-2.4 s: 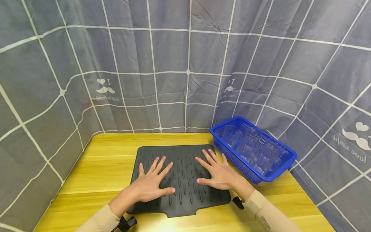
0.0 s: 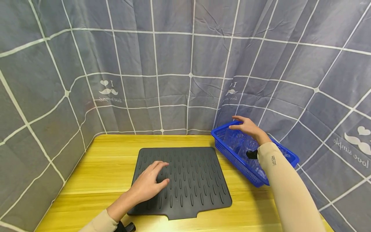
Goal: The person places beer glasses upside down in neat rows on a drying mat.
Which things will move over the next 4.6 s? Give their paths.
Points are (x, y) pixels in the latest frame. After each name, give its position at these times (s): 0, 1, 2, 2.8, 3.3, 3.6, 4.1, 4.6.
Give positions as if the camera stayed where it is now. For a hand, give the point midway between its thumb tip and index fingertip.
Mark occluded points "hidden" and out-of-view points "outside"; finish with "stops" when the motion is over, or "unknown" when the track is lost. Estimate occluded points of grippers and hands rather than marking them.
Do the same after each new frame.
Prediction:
clear glass beer mug: (232, 139) (232, 139) (233, 138) (231, 132) (230, 129) (229, 126) (224, 127) (215, 137)
right hand: (229, 122) (229, 132) (228, 133) (230, 124) (231, 120) (232, 117) (230, 120) (225, 131)

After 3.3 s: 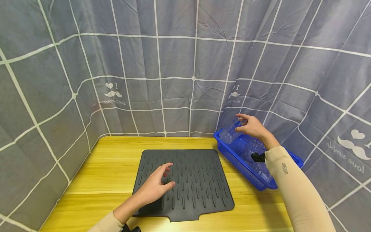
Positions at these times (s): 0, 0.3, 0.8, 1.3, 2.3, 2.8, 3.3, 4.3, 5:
clear glass beer mug: (232, 131) (231, 129) (226, 130) (218, 140) (204, 158) (198, 167) (194, 171) (190, 171) (187, 170)
right hand: (233, 122) (234, 120) (232, 123) (228, 133) (218, 152) (213, 161) (209, 167) stops

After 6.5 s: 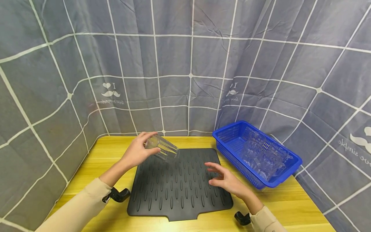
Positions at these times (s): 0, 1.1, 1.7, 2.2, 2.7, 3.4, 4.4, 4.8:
clear glass beer mug: (162, 149) (155, 150) (152, 151) (152, 151) (151, 151) (150, 150) (146, 146) (146, 146)
left hand: (157, 141) (155, 139) (153, 141) (153, 141) (154, 141) (156, 140) (163, 140) (168, 147)

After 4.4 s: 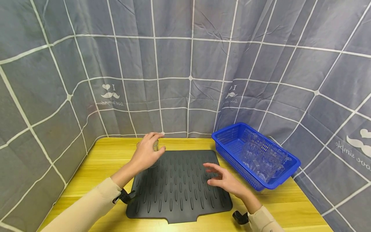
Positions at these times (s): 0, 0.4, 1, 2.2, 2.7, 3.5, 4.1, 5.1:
left hand: (163, 142) (169, 149) (172, 159) (176, 171) (175, 172) (176, 173) (174, 174) (176, 178)
right hand: (203, 173) (204, 171) (204, 169) (208, 161) (219, 149) (235, 139) (244, 142) (246, 147)

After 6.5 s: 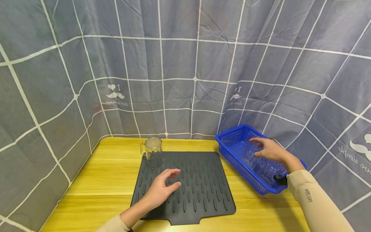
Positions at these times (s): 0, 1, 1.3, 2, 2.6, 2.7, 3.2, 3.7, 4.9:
clear glass beer mug: (252, 152) (248, 144) (246, 141) (243, 140) (235, 145) (233, 147) (224, 155) (216, 163) (205, 175)
left hand: (180, 177) (181, 179) (182, 179) (183, 180) (184, 180) (183, 180) (184, 180) (185, 176) (186, 173)
right hand: (250, 148) (250, 137) (250, 135) (247, 135) (243, 139) (242, 141) (236, 149) (230, 156) (219, 171)

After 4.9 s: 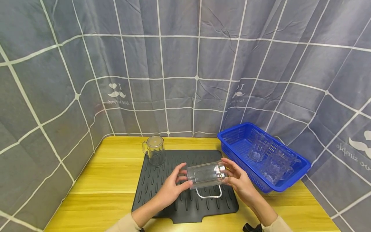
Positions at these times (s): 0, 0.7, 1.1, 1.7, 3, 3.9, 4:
clear glass beer mug: (206, 175) (203, 177) (201, 175) (197, 160) (187, 149) (183, 150) (183, 150)
left hand: (188, 172) (188, 173) (187, 168) (188, 151) (188, 139) (185, 141) (185, 141)
right hand: (221, 170) (218, 174) (215, 174) (219, 172) (219, 175) (220, 180) (220, 180)

